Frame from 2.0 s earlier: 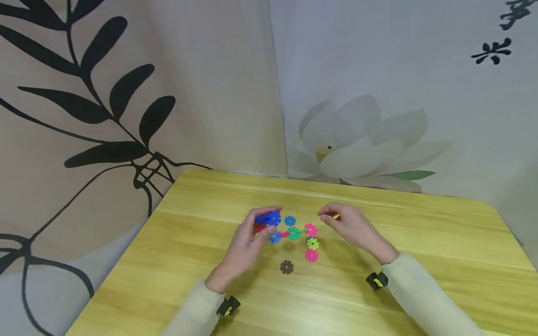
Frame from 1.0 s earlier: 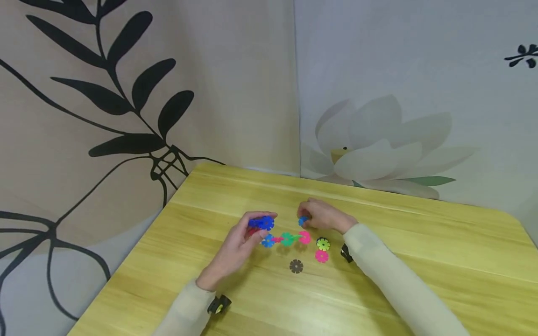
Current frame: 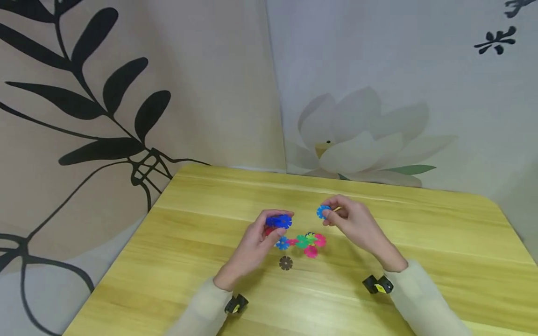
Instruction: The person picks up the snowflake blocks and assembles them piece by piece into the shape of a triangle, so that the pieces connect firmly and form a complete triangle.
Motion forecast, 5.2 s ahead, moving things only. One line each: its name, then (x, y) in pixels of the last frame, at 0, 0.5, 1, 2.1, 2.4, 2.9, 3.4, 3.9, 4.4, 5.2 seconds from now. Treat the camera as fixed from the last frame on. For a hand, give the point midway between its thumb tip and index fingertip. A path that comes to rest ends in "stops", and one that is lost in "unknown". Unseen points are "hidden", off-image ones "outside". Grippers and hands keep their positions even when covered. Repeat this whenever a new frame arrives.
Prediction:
multicolored snowflake block assembly: (282, 243) (293, 246) (301, 250) (314, 254) (310, 250) (307, 252) (289, 242) (275, 242) stops
light blue snowflake block: (324, 212) (331, 224) (331, 228) (326, 231) (323, 228) (315, 229) (294, 222) (277, 220) (271, 219) (276, 220)
yellow snowflake block: (311, 238) (311, 238) (311, 238) (311, 238) (311, 238) (311, 238) (311, 238) (311, 238) (311, 238) (325, 237)
left hand: (282, 220) (294, 223) (304, 226) (312, 230) (312, 226) (309, 230) (287, 219) (269, 218) (262, 217) (268, 218)
right hand: (317, 212) (325, 222) (326, 227) (323, 231) (320, 228) (312, 231) (331, 220) (328, 225) (308, 234) (318, 238)

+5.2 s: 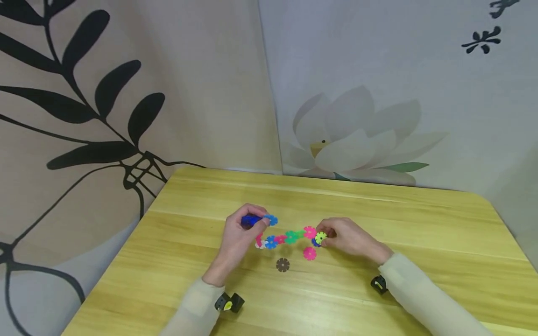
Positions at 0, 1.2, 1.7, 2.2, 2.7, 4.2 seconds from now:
multicolored snowflake block assembly: (271, 242) (299, 246) (308, 249) (311, 249) (314, 250) (297, 239)
light blue snowflake block: (272, 220) (304, 226) (315, 230) (319, 233) (321, 233) (303, 220)
yellow snowflake block: (320, 237) (343, 228) (336, 232) (336, 233) (336, 232) (317, 219)
left hand: (263, 219) (296, 225) (306, 231) (309, 233) (314, 233) (296, 221)
right hand: (314, 239) (337, 228) (330, 230) (328, 230) (329, 232) (345, 219)

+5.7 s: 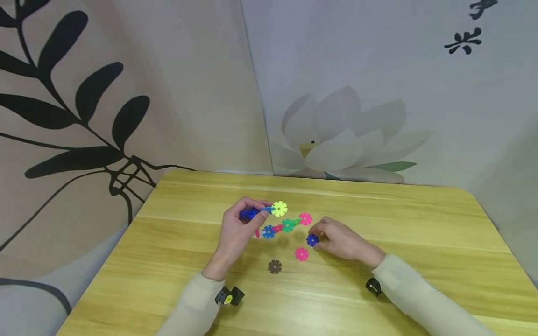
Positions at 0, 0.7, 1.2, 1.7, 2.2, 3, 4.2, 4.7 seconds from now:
multicolored snowflake block assembly: (268, 231) (276, 236) (282, 236) (286, 240) (290, 245) (299, 251) stops
light blue snowflake block: (269, 208) (279, 214) (285, 214) (289, 218) (296, 224) (304, 230) stops
yellow snowflake block: (279, 208) (289, 214) (295, 214) (300, 218) (306, 225) (315, 232) stops
dark blue snowflake block: (313, 240) (324, 250) (331, 244) (338, 236) (335, 234) (330, 231) (327, 230) (327, 227)
left hand: (262, 210) (271, 215) (277, 216) (282, 219) (289, 226) (298, 231) stops
right hand: (307, 241) (318, 248) (325, 243) (333, 236) (329, 233) (327, 231) (322, 232) (320, 228)

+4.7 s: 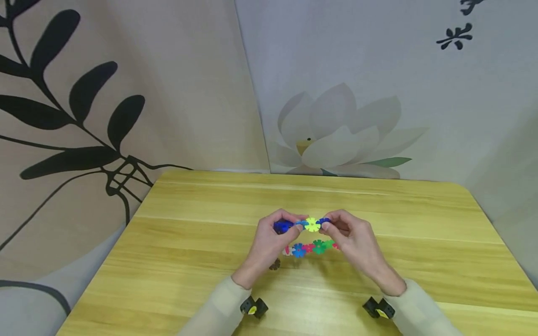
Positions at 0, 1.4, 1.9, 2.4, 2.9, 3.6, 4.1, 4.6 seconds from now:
multicolored snowflake block assembly: (298, 250) (287, 239) (279, 235) (278, 234) (276, 236) stops
light blue snowflake block: (302, 223) (287, 211) (279, 207) stops
yellow snowflake block: (312, 224) (298, 212) (289, 208) stops
dark blue snowflake block: (324, 222) (310, 210) (300, 205) stops
pink snowflake block: (300, 250) (300, 250) (300, 250) (300, 250) (298, 250) (306, 265) (310, 268) (314, 267)
left hand: (298, 226) (284, 212) (275, 208) stops
right hand: (317, 224) (326, 231) (316, 251) (300, 262) (294, 266) (296, 266) (302, 271) (306, 269)

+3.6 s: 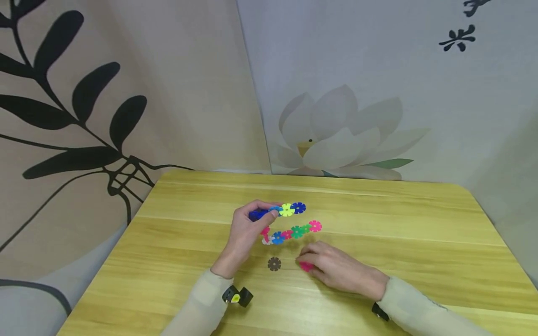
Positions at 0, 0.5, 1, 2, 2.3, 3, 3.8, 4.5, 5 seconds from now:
multicolored snowflake block assembly: (278, 238) (278, 237) (279, 240) (283, 244) (284, 246) (286, 249) (288, 250) (289, 250) (279, 246)
light blue snowflake block: (277, 209) (276, 209) (278, 211) (283, 218) (285, 220) (287, 223) (290, 228) (289, 225) (279, 220)
yellow snowflake block: (287, 210) (286, 210) (289, 212) (294, 219) (295, 222) (298, 225) (301, 228) (300, 225) (289, 220)
dark blue snowflake block: (298, 208) (299, 207) (300, 210) (307, 217) (309, 220) (310, 224) (314, 225) (312, 223) (301, 218)
pink snowflake block: (307, 266) (311, 269) (315, 269) (324, 237) (326, 233) (327, 222) (325, 224) (322, 223) (313, 218)
left hand: (272, 210) (272, 210) (274, 212) (281, 219) (282, 223) (284, 227) (287, 231) (286, 228) (276, 222)
right hand: (297, 267) (303, 272) (307, 270) (318, 239) (322, 231) (323, 217) (320, 220) (317, 219) (321, 217)

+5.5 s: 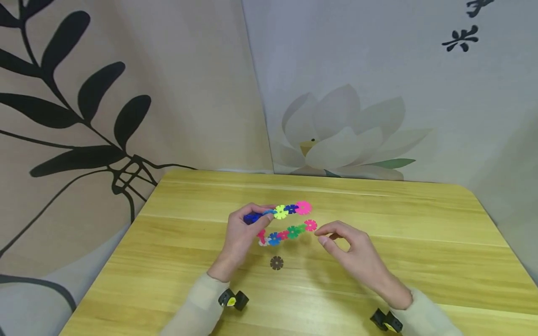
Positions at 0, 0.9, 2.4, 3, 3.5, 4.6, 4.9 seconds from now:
multicolored snowflake block assembly: (273, 239) (268, 234) (272, 237) (280, 239) (283, 241) (288, 243) (289, 243)
light blue snowflake block: (270, 212) (261, 208) (267, 211) (274, 212) (278, 215) (282, 216) (283, 217)
yellow snowflake block: (280, 212) (271, 207) (277, 210) (284, 212) (288, 215) (293, 217) (294, 217)
dark blue snowflake block: (291, 209) (283, 204) (288, 207) (295, 209) (299, 213) (304, 214) (306, 215)
pink snowflake block: (303, 208) (294, 202) (300, 205) (307, 208) (311, 212) (317, 213) (318, 213)
brown snowflake block: (277, 262) (277, 262) (300, 274) (309, 269) (315, 262) (337, 221) (338, 217)
left hand: (267, 215) (258, 210) (263, 213) (270, 215) (274, 217) (278, 219) (279, 219)
right hand: (312, 236) (278, 269) (292, 278) (302, 270) (309, 261) (334, 221) (335, 215)

